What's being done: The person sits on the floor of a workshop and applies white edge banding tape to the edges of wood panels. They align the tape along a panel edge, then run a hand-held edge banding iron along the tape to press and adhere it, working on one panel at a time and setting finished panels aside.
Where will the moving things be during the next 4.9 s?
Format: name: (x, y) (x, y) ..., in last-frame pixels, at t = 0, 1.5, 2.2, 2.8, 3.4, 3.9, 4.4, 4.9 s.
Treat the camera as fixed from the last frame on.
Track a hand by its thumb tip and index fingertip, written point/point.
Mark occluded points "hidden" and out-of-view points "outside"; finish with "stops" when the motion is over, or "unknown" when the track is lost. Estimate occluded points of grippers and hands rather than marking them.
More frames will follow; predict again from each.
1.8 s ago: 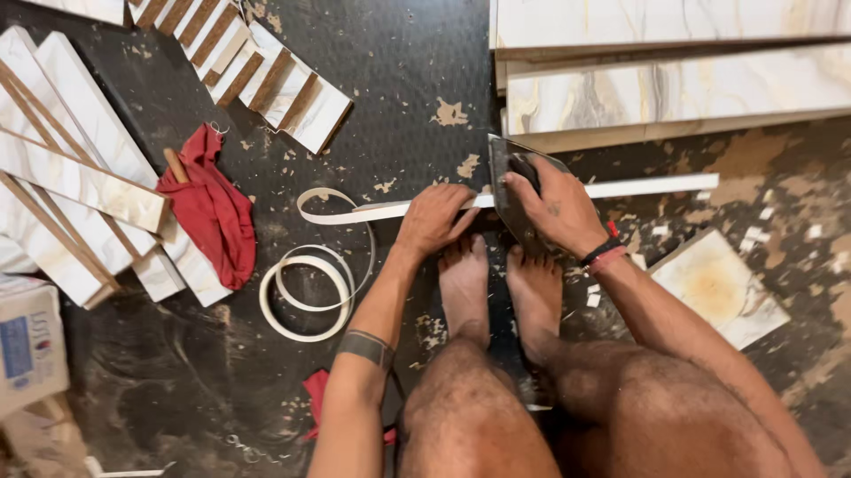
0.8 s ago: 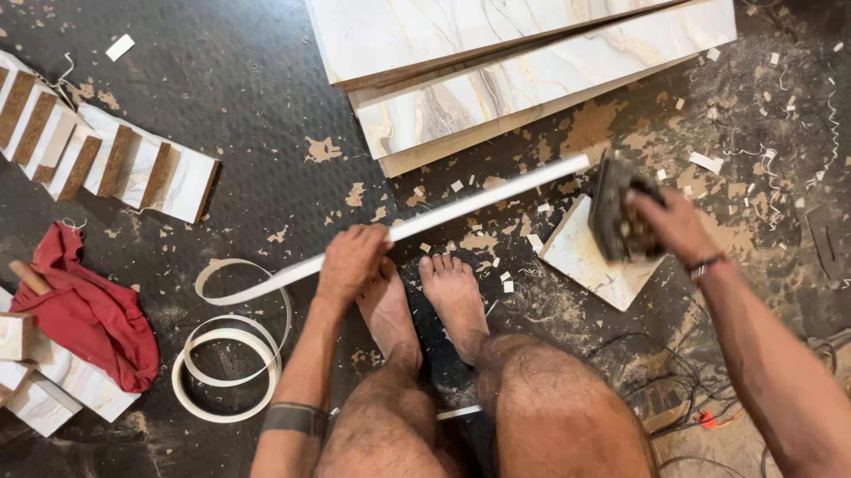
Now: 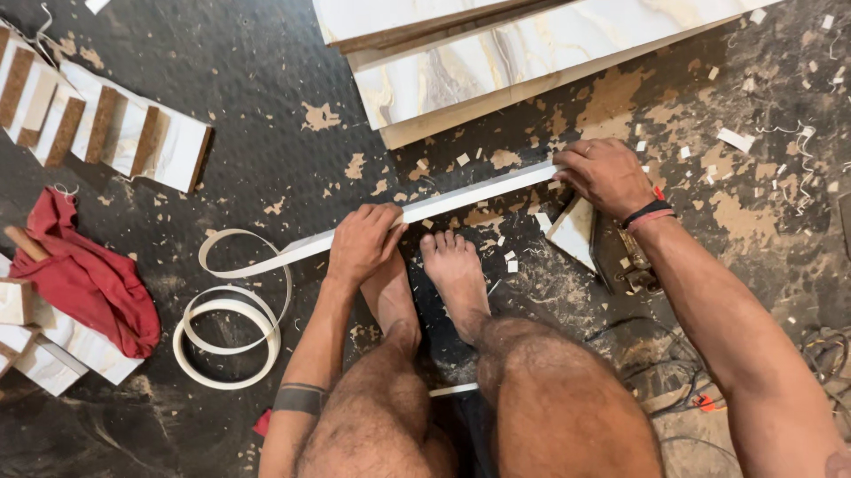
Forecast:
white edge banding tape roll: (233, 321) (255, 253) (254, 245) (305, 241) (316, 239) (301, 245) (234, 297) (237, 323)
long narrow wood panel: (445, 202) (442, 201) (433, 206) (473, 189) (452, 200) (427, 208) (426, 213) (432, 207)
left hand: (407, 224)/(400, 209) (399, 229)/(392, 209) (387, 232)/(382, 213) (380, 230)/(376, 209) (388, 230)/(385, 210) (389, 234)/(383, 212) (397, 236)/(393, 208) (406, 225)/(402, 210)
right hand: (545, 174)/(549, 158) (539, 121)/(561, 152) (513, 124)/(508, 127) (391, 175)/(408, 182) (525, 112)/(525, 126) (414, 180)/(419, 161) (458, 189)/(449, 160) (459, 205)/(449, 192)

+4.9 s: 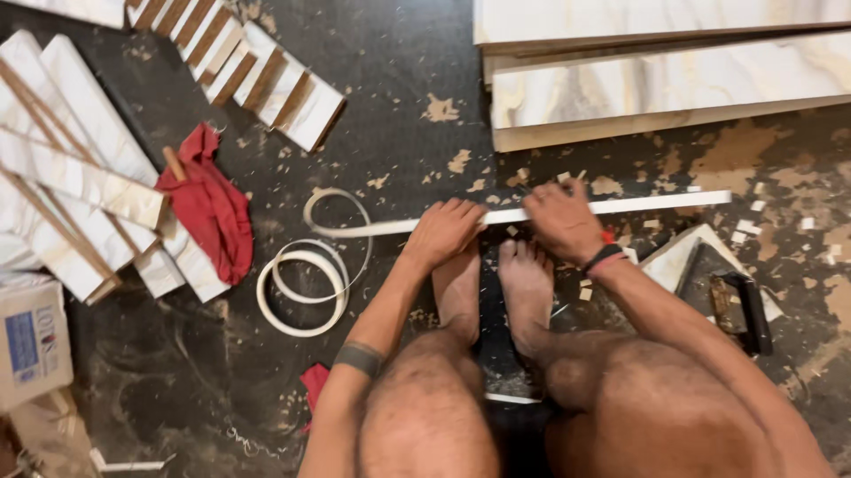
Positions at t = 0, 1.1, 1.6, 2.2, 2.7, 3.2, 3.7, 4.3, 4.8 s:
hand-held iron: (725, 299) (705, 304) (658, 205) (501, 205) (647, 201) (622, 201) (488, 203) (660, 200) (633, 201)
long narrow wood panel: (512, 215) (596, 200) (573, 200) (618, 198) (575, 200) (572, 201) (595, 198) (587, 200) (579, 199)
left hand: (483, 227)/(482, 211) (477, 212)/(478, 197) (480, 210)/(476, 198) (467, 211)/(465, 194) (490, 210)/(485, 193) (459, 213)/(458, 201) (453, 212)/(453, 200) (524, 224)/(519, 208) (457, 212)/(458, 200)
right hand: (537, 221)/(531, 206) (732, 289)/(729, 286) (697, 171)/(693, 175) (519, 183)/(532, 171) (682, 166)/(691, 171) (667, 166)/(677, 174) (491, 199)/(506, 176) (699, 169)/(707, 170) (671, 170)/(684, 176)

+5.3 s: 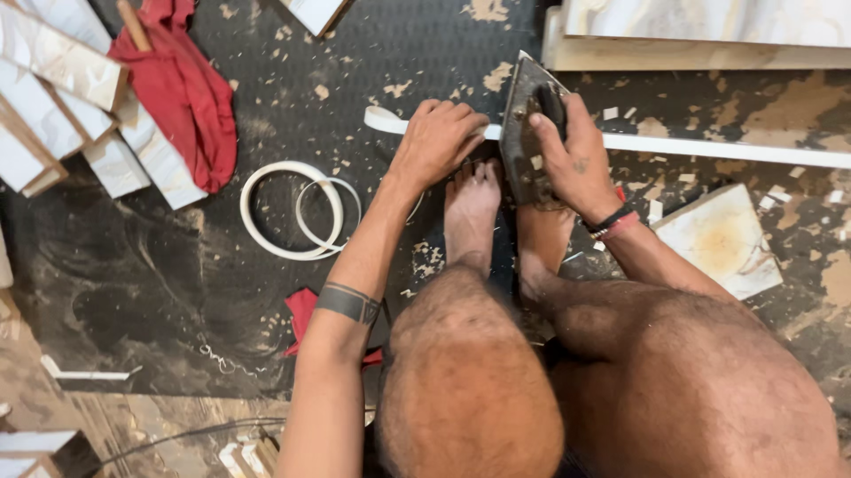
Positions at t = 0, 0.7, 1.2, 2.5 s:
hand-held iron: (535, 130) (512, 124) (515, 127) (609, 131)
long narrow wood panel: (645, 145) (644, 144) (651, 145) (689, 152)
left hand: (480, 137)/(482, 125) (480, 119)/(473, 122) (484, 121)/(481, 109) (459, 125)/(473, 118)
right hand: (536, 118)/(550, 109) (515, 114)/(534, 107) (515, 117)/(534, 110) (612, 151)/(600, 123)

